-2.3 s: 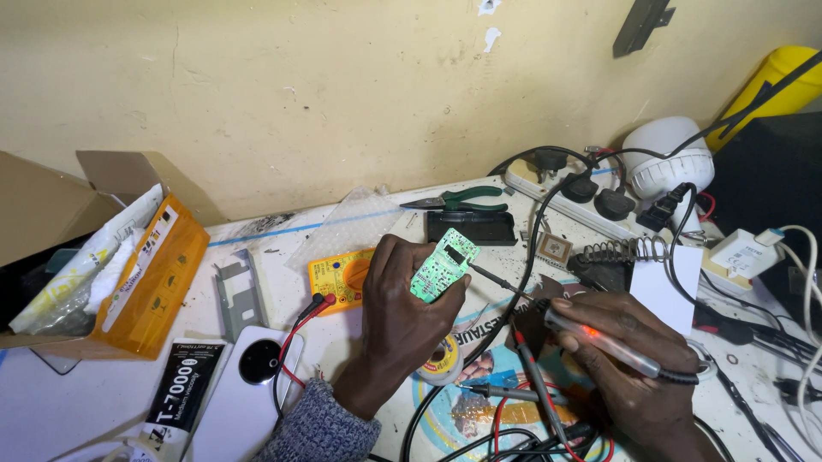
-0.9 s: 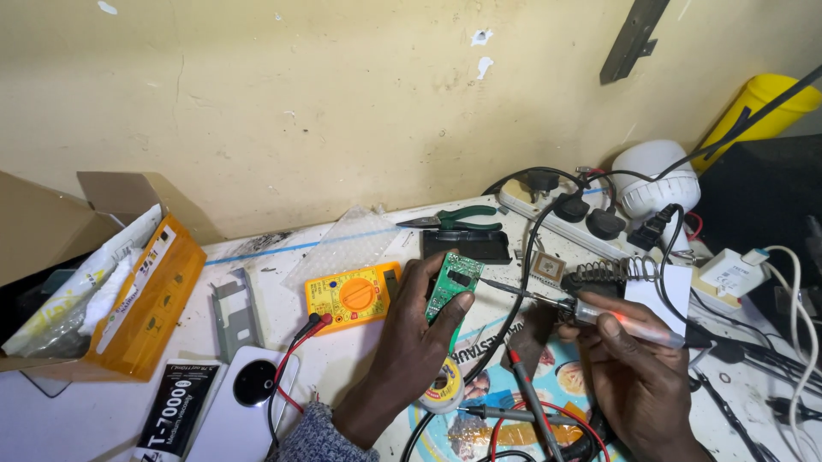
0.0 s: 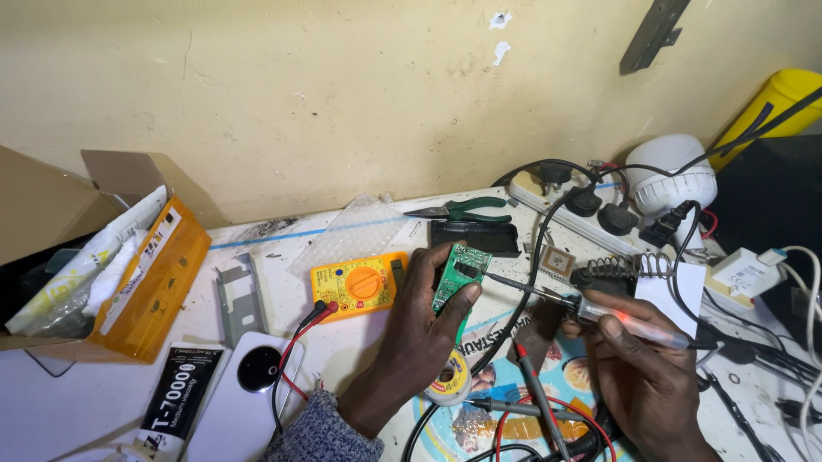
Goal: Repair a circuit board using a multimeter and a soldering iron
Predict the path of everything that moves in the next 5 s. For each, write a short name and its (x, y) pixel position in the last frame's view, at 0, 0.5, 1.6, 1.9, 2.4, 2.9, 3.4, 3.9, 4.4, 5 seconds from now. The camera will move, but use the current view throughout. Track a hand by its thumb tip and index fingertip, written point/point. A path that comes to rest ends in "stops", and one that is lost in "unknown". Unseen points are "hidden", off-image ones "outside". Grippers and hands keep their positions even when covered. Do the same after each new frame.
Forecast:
green circuit board: (460, 281) (460, 281) (461, 281) (461, 280) (459, 277) (477, 292) (506, 379) (495, 403) (548, 449) outside
soldering iron with clear handle: (616, 317) (619, 317) (621, 314) (620, 314) outside (787, 286) (764, 299) stops
left hand: (470, 287)/(463, 249) (470, 286)/(463, 250) (473, 287)/(466, 247) (473, 288)/(465, 247) (471, 280)/(462, 241) (524, 319)/(488, 226) (513, 401)/(513, 289) (529, 442)/(547, 323) outside/(615, 357) outside/(708, 419)
right hand: (609, 324)/(595, 295) (611, 325)/(597, 296) (611, 324)/(600, 292) (611, 323)/(599, 293) outside (748, 257)/(706, 303) (719, 288)/(668, 339) (548, 390)/(549, 365) (588, 414)/(604, 395) (622, 390)/(577, 344)

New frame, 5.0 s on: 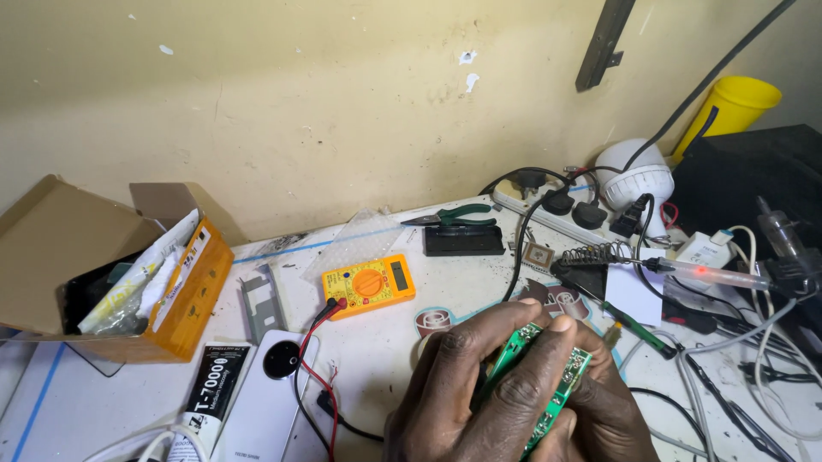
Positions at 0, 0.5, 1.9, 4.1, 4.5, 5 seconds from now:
green circuit board: (536, 382) (524, 380) (432, 316) (425, 334) stops
green-handled screwdriver: (638, 330) (638, 330) (625, 320) (634, 300) stops
yellow-handled brush: hidden hidden hidden (552, 316) (549, 323) (534, 334)
clear plastic bottle with white cap: hidden hidden hidden hidden (335, 317) (376, 291)
left hand: (539, 399)/(574, 315) (530, 371)/(556, 325) (428, 321)/(429, 293) (33, 372)/outside (350, 352)/(353, 275) (381, 324)/(423, 274)
right hand: (566, 338)/(532, 308) (601, 335)/(546, 322) (643, 341)/(637, 326) (560, 335)/(556, 309) (554, 339)/(553, 320) (544, 343)/(540, 330)

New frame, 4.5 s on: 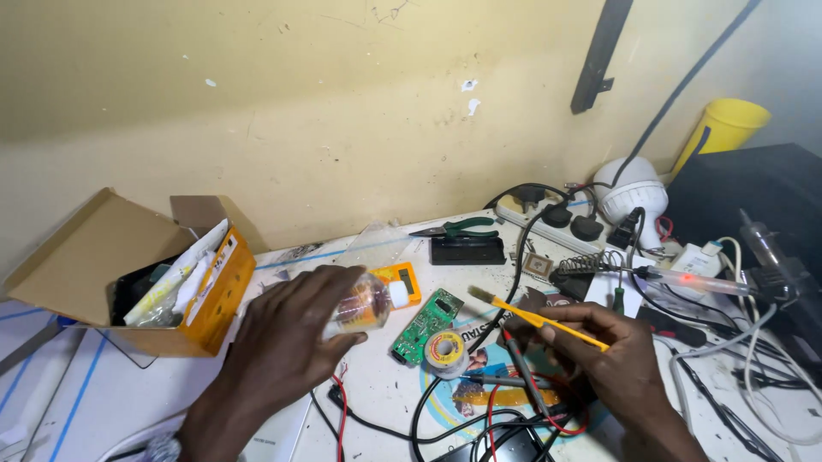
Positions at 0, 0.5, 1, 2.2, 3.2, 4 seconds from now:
yellow-handled brush: (539, 320) (525, 329) (532, 328) (529, 327) (535, 311) (541, 303)
clear plastic bottle with white cap: (344, 305) (381, 286) (383, 280) (385, 281) (362, 191) (360, 194)
left hand: (357, 338)/(361, 269) (386, 317)/(423, 271) (379, 295)/(429, 273) (391, 301)/(430, 275) (385, 194)/(340, 167) (447, 332)/(430, 293)
right hand: (543, 334)/(543, 317) (533, 337)/(531, 325) (536, 332)/(533, 325) (534, 332)/(530, 325) (544, 317)/(538, 305) (561, 320)/(560, 310)

